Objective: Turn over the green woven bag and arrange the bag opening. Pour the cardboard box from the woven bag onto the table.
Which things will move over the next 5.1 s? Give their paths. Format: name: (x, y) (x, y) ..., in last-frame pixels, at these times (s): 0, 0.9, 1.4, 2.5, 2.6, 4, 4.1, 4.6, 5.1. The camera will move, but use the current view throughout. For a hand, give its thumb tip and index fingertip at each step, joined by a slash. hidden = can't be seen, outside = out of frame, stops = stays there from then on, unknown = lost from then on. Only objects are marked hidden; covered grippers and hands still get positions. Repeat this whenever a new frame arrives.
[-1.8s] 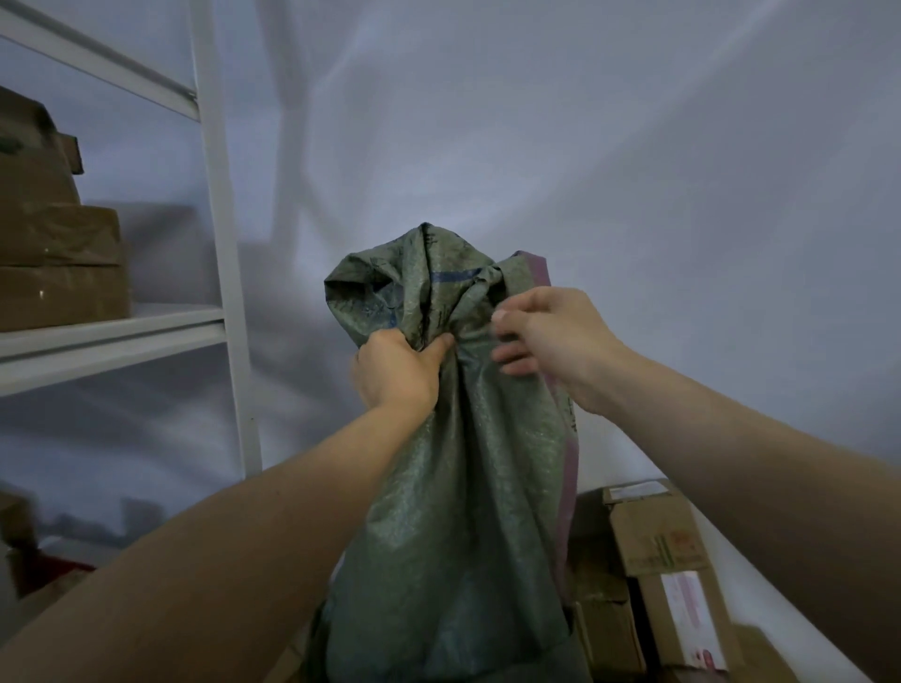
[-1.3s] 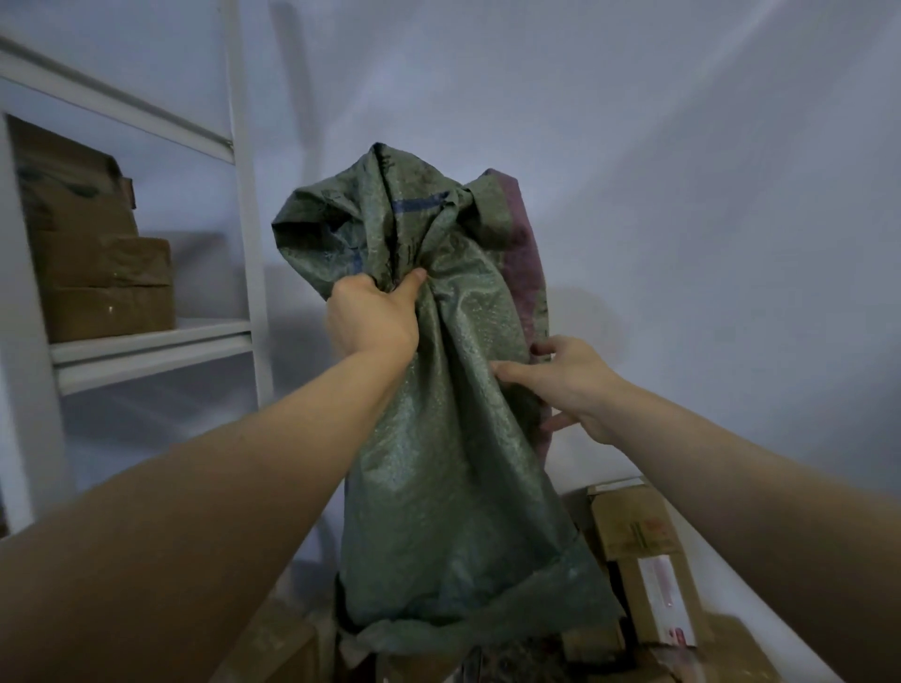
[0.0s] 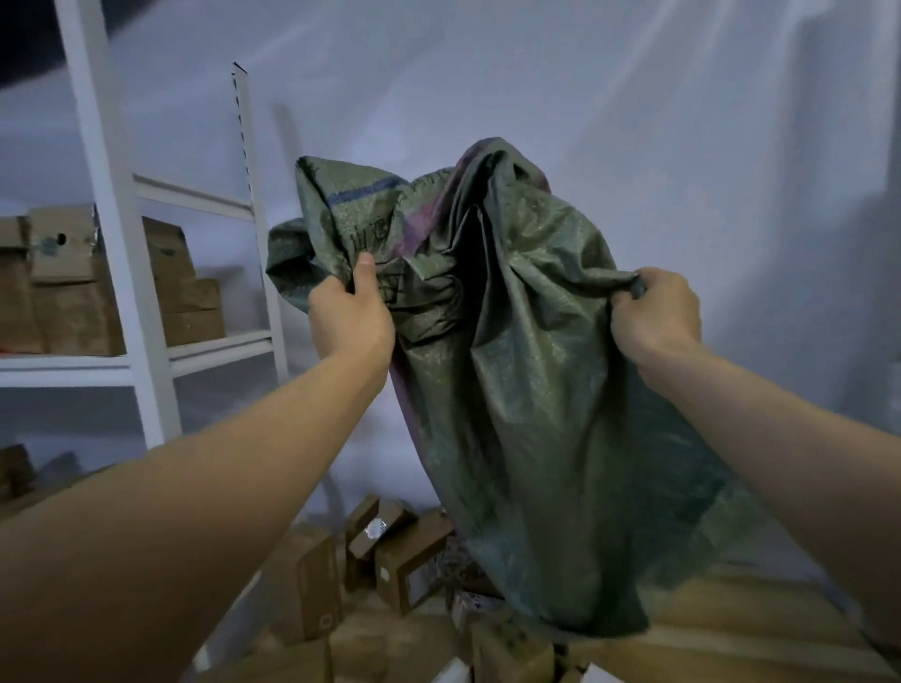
green woven bag: (521, 387) (449, 544) (538, 675) (599, 676) (601, 643) (522, 596) (528, 608) (509, 592) (481, 583)
left hand: (358, 252)/(363, 300) (180, 342)/(200, 362) (272, 523)/(251, 553) (394, 572)/(399, 572) (392, 527)/(397, 526) (405, 523)/(391, 509) (387, 548)/(372, 536) (353, 617)/(343, 599) (343, 628)/(341, 602)
right hand: (624, 289)/(613, 297) (580, 339)/(570, 357) (663, 454)/(653, 457) (692, 470)/(679, 459) (703, 451)/(689, 436) (502, 503)/(519, 467) (491, 529)/(505, 488) (427, 633)/(436, 574) (391, 638)/(409, 598)

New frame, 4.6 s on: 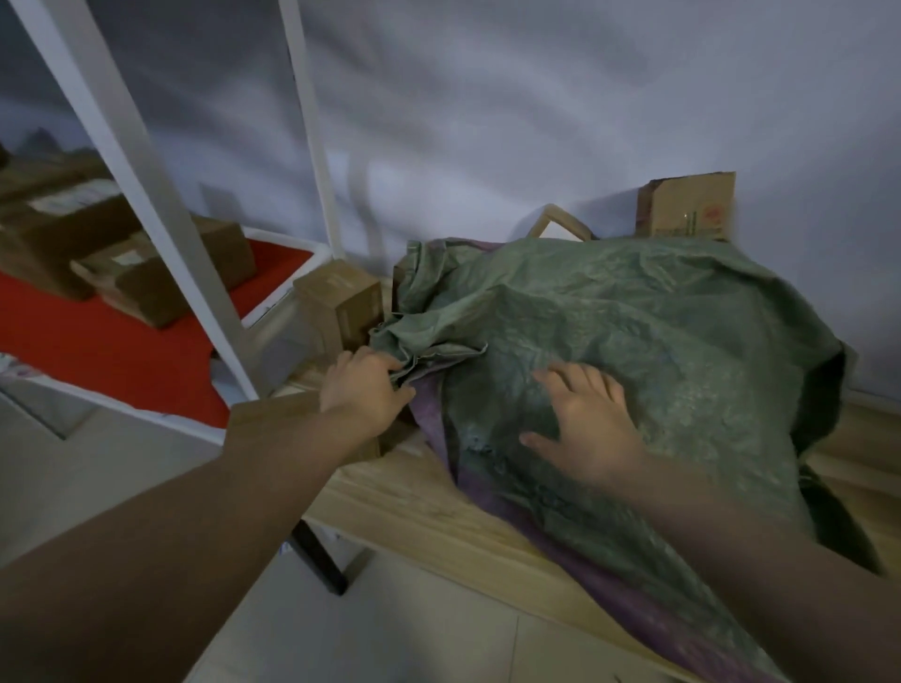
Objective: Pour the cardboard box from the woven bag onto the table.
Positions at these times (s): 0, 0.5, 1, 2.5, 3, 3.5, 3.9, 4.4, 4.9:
green woven bag: (619, 394) (576, 374) (569, 352) (574, 445) (566, 445) (597, 399) (555, 311) (566, 332) (637, 343)
left hand: (414, 385)/(399, 361) (396, 386)/(392, 358) (372, 317)/(374, 318) (246, 338)/(257, 347) (222, 466)/(230, 454) (279, 353)/(245, 337) (383, 222)/(351, 237) (535, 261)/(519, 232) (589, 328)/(582, 303)
right hand: (515, 427)/(530, 361) (456, 411)/(478, 371) (401, 369)/(447, 378) (577, 587)/(570, 506) (696, 561)/(655, 538) (821, 381)/(814, 365) (671, 264)/(690, 248) (618, 289)/(629, 278) (749, 425)/(807, 371)

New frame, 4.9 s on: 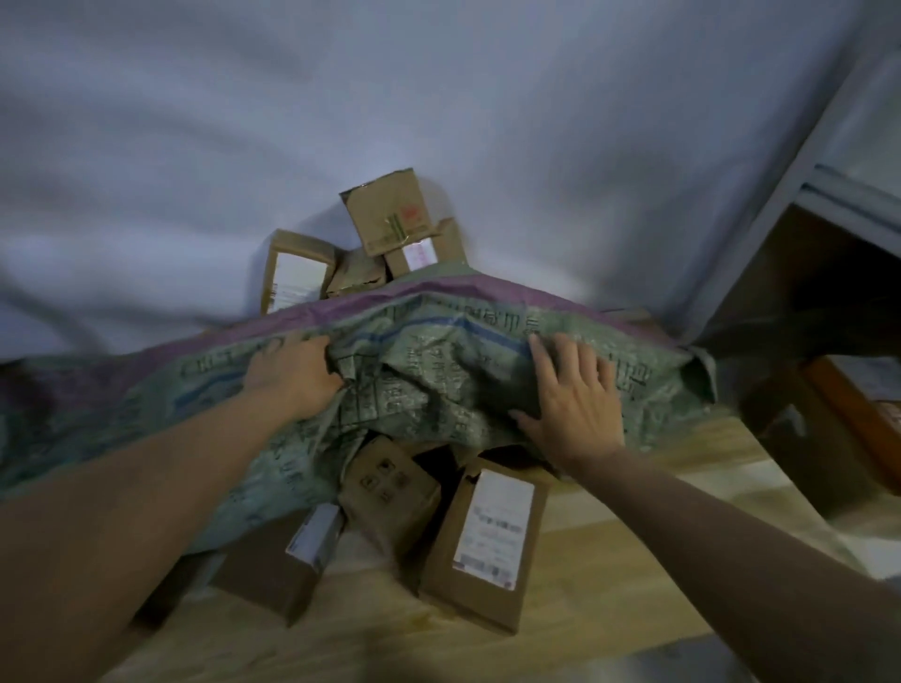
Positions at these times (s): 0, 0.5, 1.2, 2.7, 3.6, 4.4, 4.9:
green woven bag: (394, 373) (449, 306) (424, 367) (276, 402) (200, 303) (448, 286) (308, 379)
left hand: (343, 374)/(332, 345) (341, 323)/(334, 311) (351, 330)/(339, 331) (240, 398)/(214, 357) (69, 325)/(142, 345) (481, 372)/(480, 372) (167, 449)/(112, 469)
right hand: (514, 416)/(539, 347) (621, 203)/(610, 190) (607, 380)/(607, 440) (315, 459)/(301, 419) (302, 211)/(308, 199) (581, 173)/(581, 158) (355, 366)/(324, 350)

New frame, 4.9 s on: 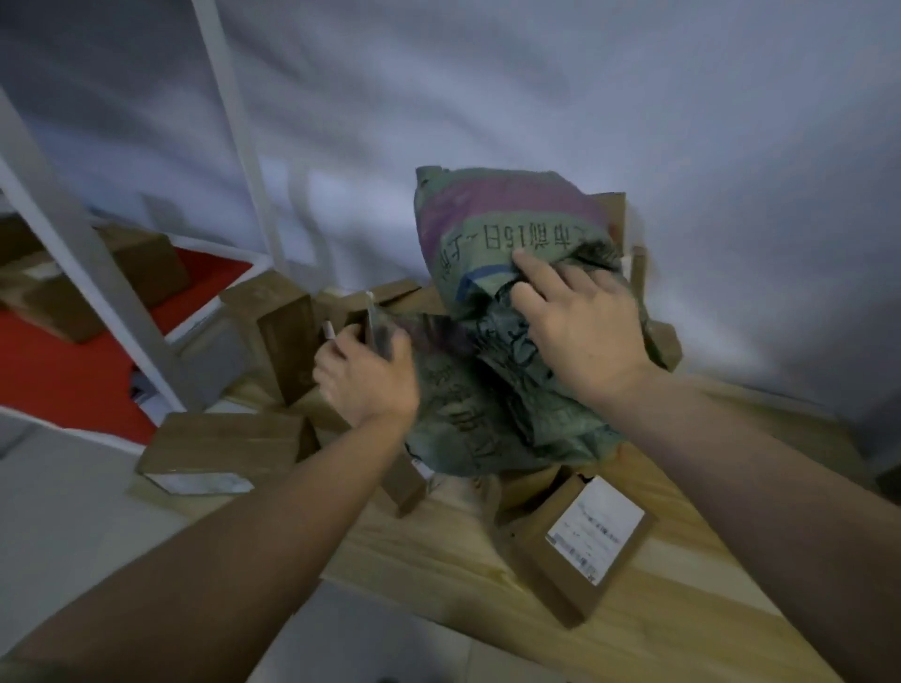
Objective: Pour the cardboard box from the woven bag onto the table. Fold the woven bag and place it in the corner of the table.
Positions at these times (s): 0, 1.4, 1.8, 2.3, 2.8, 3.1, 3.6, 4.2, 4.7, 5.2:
green woven bag: (507, 324) (424, 285) (477, 171) (759, 184) (814, 350) (770, 411) (780, 418) (835, 422) stops
cardboard box with orange-lettered tape: (595, 374) (595, 374) (595, 374) (595, 374) (595, 374) (595, 374) (595, 374) (595, 374) (595, 374) (609, 356)
left hand: (397, 336)/(357, 337) (373, 297)/(381, 313) (411, 170)/(419, 192) (701, 179)/(678, 195) (799, 340)/(758, 346) (780, 426)/(745, 373) (802, 467)/(768, 425) (761, 408)/(759, 402) (538, 324)/(533, 306) (565, 375)/(566, 337)
right hand: (549, 325)/(534, 303) (498, 241)/(516, 269) (583, 144)/(585, 192) outside outside (878, 429)/outside (818, 462)/(820, 426) (768, 424)/(775, 400) (606, 383)/(618, 342) (552, 379)/(551, 338)

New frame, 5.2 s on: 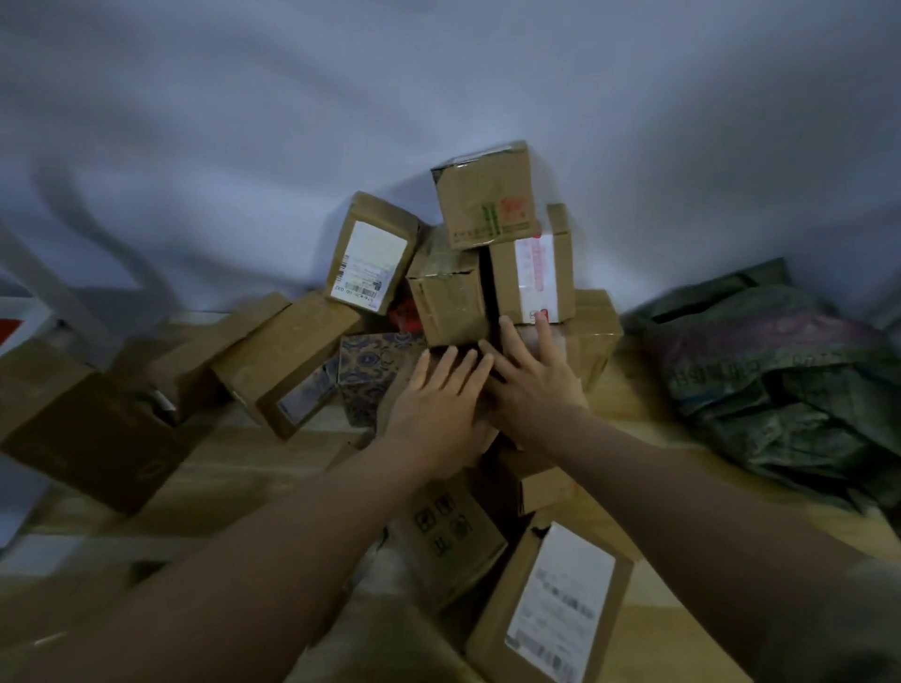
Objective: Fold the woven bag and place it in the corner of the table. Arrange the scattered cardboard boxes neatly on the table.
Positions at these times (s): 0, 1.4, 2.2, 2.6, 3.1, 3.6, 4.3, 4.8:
cardboard box with red tape and green print: (486, 194) (424, 200) (301, 310) stops
cardboard box with white and pink tape: (534, 272) (657, 271) (669, 312) (669, 312) (669, 312) (669, 312) (669, 312) hidden
clear-taped cardboard box with black-edged label: (448, 287) (467, 288) (489, 316) (537, 343) (603, 383) (603, 383) (603, 383) hidden
cardboard box with orange-lettered tape: (542, 359) (618, 403) (666, 386) (666, 386) (666, 386) (666, 386) (666, 386) hidden
small cardboard box with handling symbols: (448, 538) (448, 538) (448, 538) (448, 538) (458, 569) (402, 584) (368, 655) (298, 670)
flat cardboard box with large white label: (552, 606) (552, 606) (552, 606) (552, 606) (552, 606) (622, 623) (595, 609) (595, 609)
small plain cardboard box: (429, 408) (486, 458) stops
cardboard box with thin red stripe: (538, 479) (538, 479) (575, 428) (592, 448) (629, 470) (629, 470) (629, 470) hidden
thin cardboard box with wraparound label: (305, 581) (305, 581) (305, 581) (305, 581) (280, 596) (255, 610) (269, 597) (262, 608)
left hand: (493, 409)/(485, 352) (468, 267)/(455, 222) (486, 365)/(475, 294) (507, 399)/(508, 314) (518, 534)/(509, 442) (384, 620)/(371, 519) outside/(201, 619) outside
right hand: (478, 412)/(467, 354) (603, 354)/(596, 308) (550, 470)/(534, 422) (561, 486)/(556, 429) (514, 567)/(526, 465) (532, 630)/(546, 530) (377, 620)/(383, 561) outside/(167, 584)

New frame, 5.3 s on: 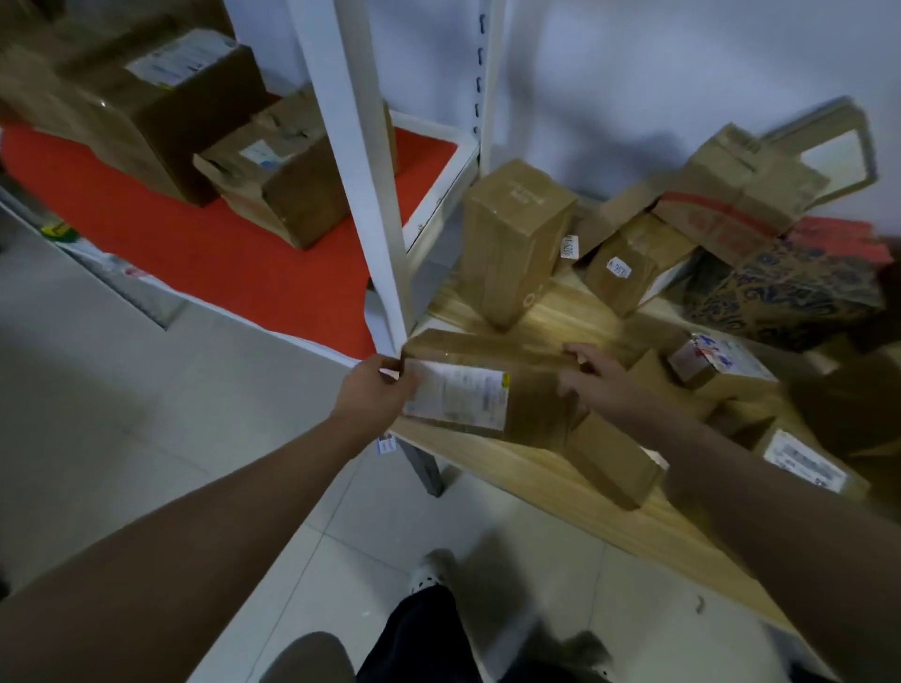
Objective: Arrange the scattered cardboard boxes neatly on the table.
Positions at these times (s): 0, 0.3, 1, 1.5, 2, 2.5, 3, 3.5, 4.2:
long cardboard box with white round logo: (514, 242) (514, 242) (517, 241) (533, 279) (551, 298) (515, 317) (525, 308) stops
flat cardboard box with small white sticker: (608, 221) (608, 221) (608, 221) (608, 221) (608, 221) (608, 221) (618, 215) (602, 208) (578, 190)
left hand: (417, 368)/(403, 369) (419, 368)/(400, 347) (456, 250)/(454, 300) (542, 251)/(529, 285) (516, 346)/(483, 295) (448, 436)/(477, 323) (502, 393)/(490, 308) (519, 316)/(517, 289) (505, 177)/(517, 225)
right hand: (554, 382)/(557, 351) (543, 352)/(566, 358) (524, 267)/(564, 175) (589, 356)/(610, 228) (600, 284)/(627, 275) (554, 317)/(566, 289) (593, 270)/(587, 234) (644, 209)/(626, 181) (659, 222)/(667, 201)

